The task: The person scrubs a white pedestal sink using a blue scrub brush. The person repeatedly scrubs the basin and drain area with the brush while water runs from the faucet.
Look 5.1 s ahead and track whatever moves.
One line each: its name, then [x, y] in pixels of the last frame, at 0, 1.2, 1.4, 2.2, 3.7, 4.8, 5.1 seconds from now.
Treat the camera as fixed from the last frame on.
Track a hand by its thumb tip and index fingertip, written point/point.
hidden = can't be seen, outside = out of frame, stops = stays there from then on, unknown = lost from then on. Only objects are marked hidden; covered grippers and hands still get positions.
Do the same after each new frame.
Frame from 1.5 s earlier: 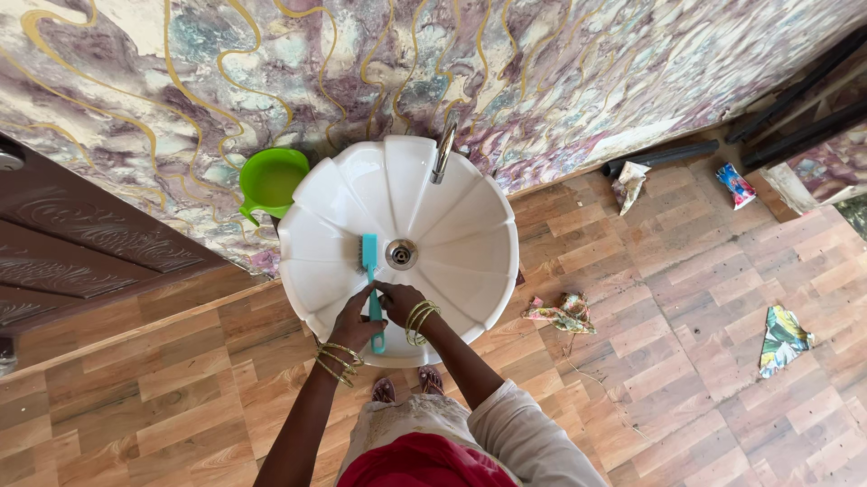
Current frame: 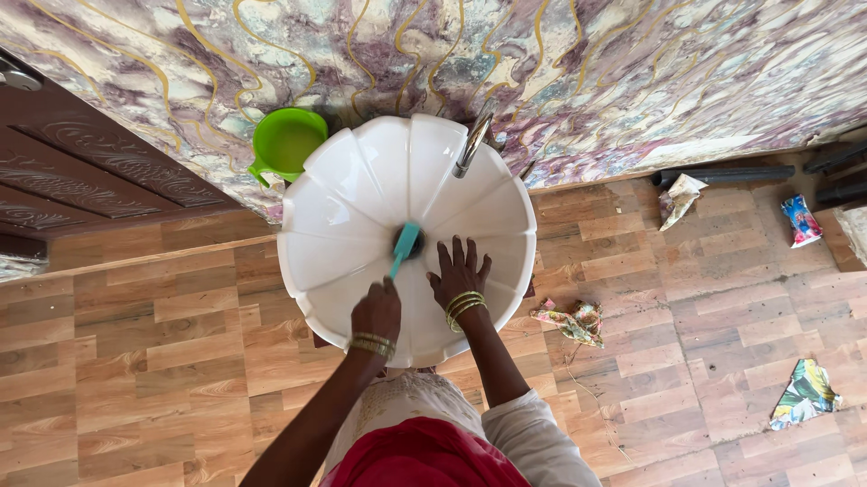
blue scrub brush: [398, 260] [413, 224] [444, 201] [441, 202] [383, 167] [406, 162] [409, 230]
left hand: [387, 292]/[383, 278] [407, 279]/[402, 240] [413, 249]/[424, 212] [392, 232]/[417, 204] [356, 208]/[370, 180] [412, 222]/[398, 179] [422, 277]/[403, 244]
right hand: [431, 277]/[443, 245] [446, 280]/[447, 252] [447, 279]/[445, 252] [445, 283]/[444, 257] [450, 292]/[445, 266] [447, 295]/[438, 270] [442, 280]/[442, 262]

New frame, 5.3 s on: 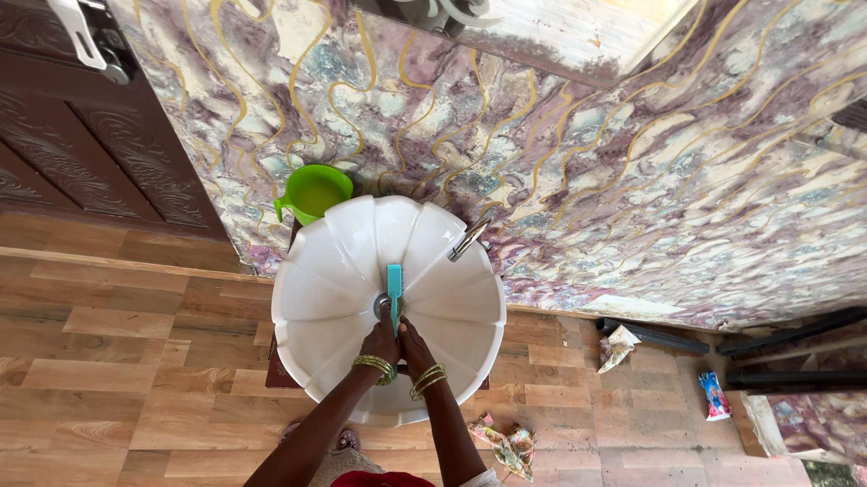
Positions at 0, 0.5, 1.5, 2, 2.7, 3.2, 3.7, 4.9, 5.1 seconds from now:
blue scrub brush: [394, 296] [396, 309] [357, 298] [369, 308] [349, 266] [380, 261] [390, 253] [340, 257] [361, 306]
left hand: [401, 329]/[383, 301] [395, 355]/[394, 319] [344, 307]/[331, 278] [349, 312]/[337, 285] [355, 310]/[340, 286] [375, 300]/[377, 289] [385, 292]/[383, 282] [321, 286]/[316, 258] [304, 284]/[300, 257]
right hand: [403, 327]/[401, 318] [402, 358]/[412, 331] [371, 338]/[371, 308] [392, 341]/[382, 310] [369, 312]/[370, 278] [370, 292]/[377, 276] [382, 280]/[385, 265] [348, 303]/[349, 271] [381, 337]/[372, 309]

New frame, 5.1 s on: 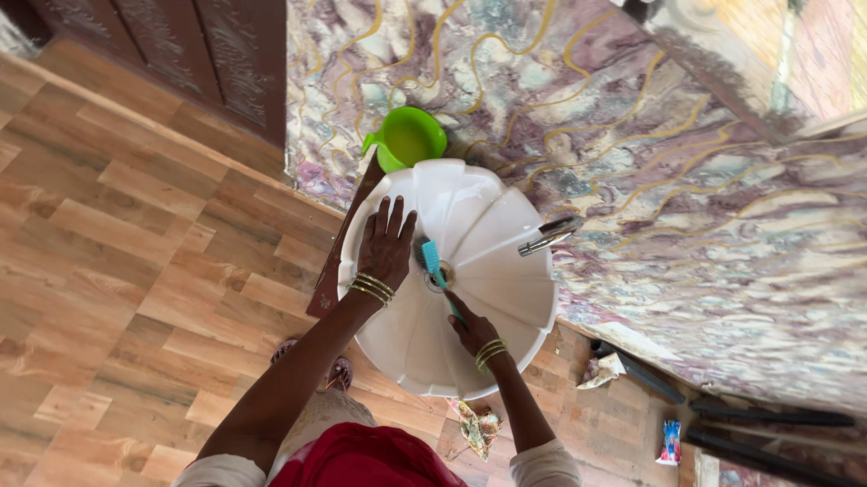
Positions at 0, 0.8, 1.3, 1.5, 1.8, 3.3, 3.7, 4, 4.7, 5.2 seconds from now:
blue scrub brush: [439, 277] [416, 302] [418, 324] [439, 328] [445, 363] [505, 318] [543, 294] [476, 299] [507, 255] [491, 210]
left hand: [405, 240]/[411, 211] [417, 261]/[421, 235] [420, 268]/[426, 245] [421, 266]/[428, 243] [427, 269]/[434, 247] [433, 296]/[450, 277] [433, 293]/[450, 272] [433, 292]/[452, 270] [434, 296]/[453, 274] [429, 283]/[443, 260]
right hand: [450, 315]/[449, 285] [446, 312]/[430, 296] [445, 332]/[427, 315] [474, 341]/[460, 322] [488, 379]/[475, 358] [523, 339]/[522, 327] [557, 327]/[562, 311] [484, 331]/[492, 313] [501, 293]/[517, 277] [460, 252]/[490, 230]

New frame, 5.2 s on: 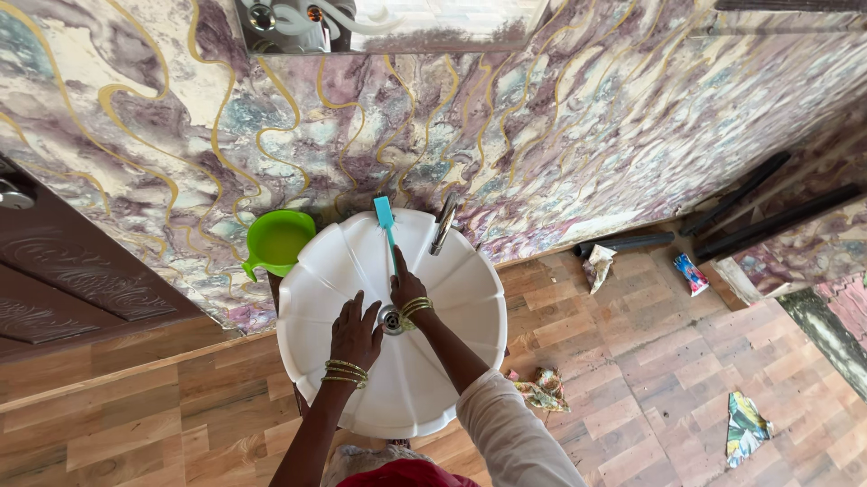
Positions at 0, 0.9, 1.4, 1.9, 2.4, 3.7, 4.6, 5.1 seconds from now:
blue scrub brush: [389, 231] [383, 302] [381, 308] [375, 311] [404, 331] [449, 370] [408, 328] [452, 262]
left hand: [381, 328]/[377, 302] [383, 324]/[373, 300] [385, 335]/[374, 312] [383, 345]/[371, 322] [363, 346]/[351, 324] [365, 328]/[357, 302] [389, 369]/[384, 341] [408, 296]/[422, 273]
right hand: [393, 280]/[400, 246] [413, 334]/[400, 305] [418, 328]/[400, 307] [414, 319]/[393, 303] [440, 325]/[416, 318] [491, 366]/[473, 359] [405, 378]/[400, 351] [456, 336]/[467, 305]

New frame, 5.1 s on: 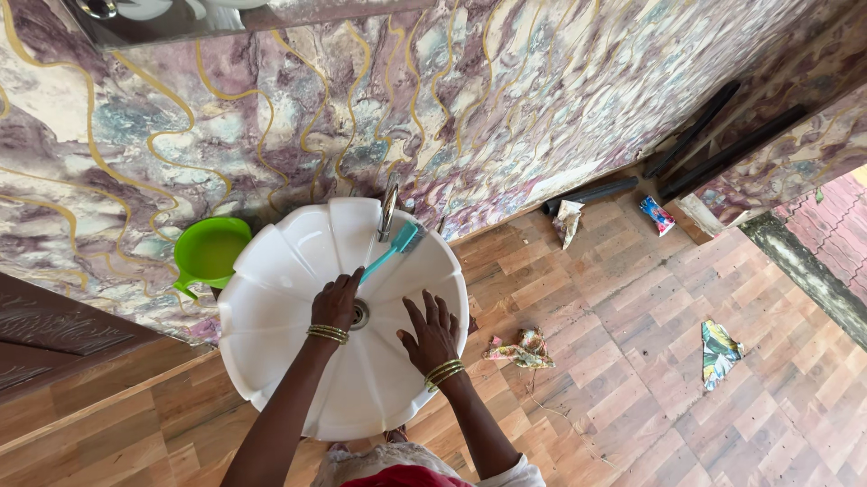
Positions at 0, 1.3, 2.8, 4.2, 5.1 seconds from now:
blue scrub brush: [390, 253] [356, 312] [329, 291] [343, 294] [349, 294]
left hand: [348, 296]/[359, 269] [302, 328]/[325, 312] [327, 349]/[322, 321] [368, 342]/[341, 313] [385, 345]/[356, 311]
right hand: [400, 333]/[408, 298] [439, 303]/[448, 271] [397, 307]/[402, 276] [404, 329]/[399, 305] [372, 320]/[368, 310]

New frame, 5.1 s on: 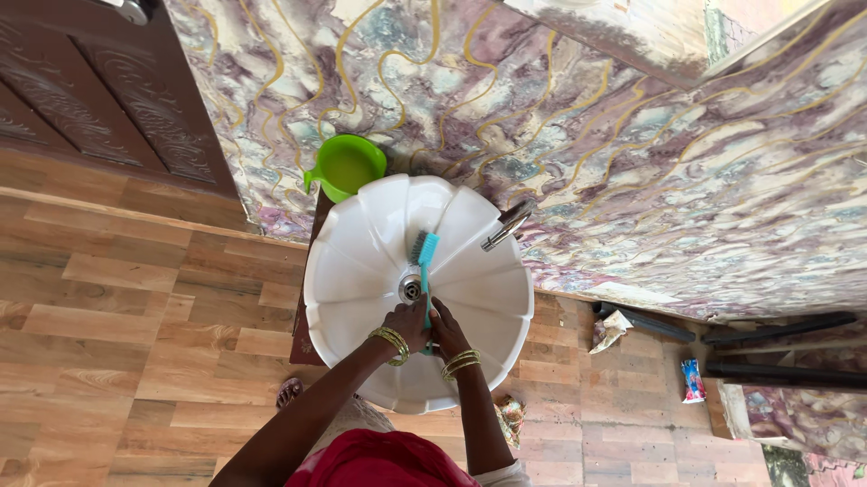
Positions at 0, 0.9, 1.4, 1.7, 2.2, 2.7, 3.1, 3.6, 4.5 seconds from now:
blue scrub brush: [425, 273] [408, 288] [443, 281] [430, 316] [447, 296] [485, 266] [448, 254] [432, 240] [475, 254]
left hand: [431, 335]/[423, 291] [385, 315]/[389, 296] [397, 322]/[401, 306] [397, 316]/[403, 299] [402, 315]/[407, 301] [400, 304]/[405, 281] [404, 297]/[407, 271] [401, 301]/[403, 277] [400, 303]/[403, 277]
right hand: [432, 307]/[429, 296] [437, 313]/[426, 292] [460, 312]/[458, 290] [457, 339]/[449, 318] [470, 328]/[467, 307] [485, 310]/[488, 287] [448, 298]/[454, 272] [438, 281]/[443, 255] [467, 293]/[479, 269]

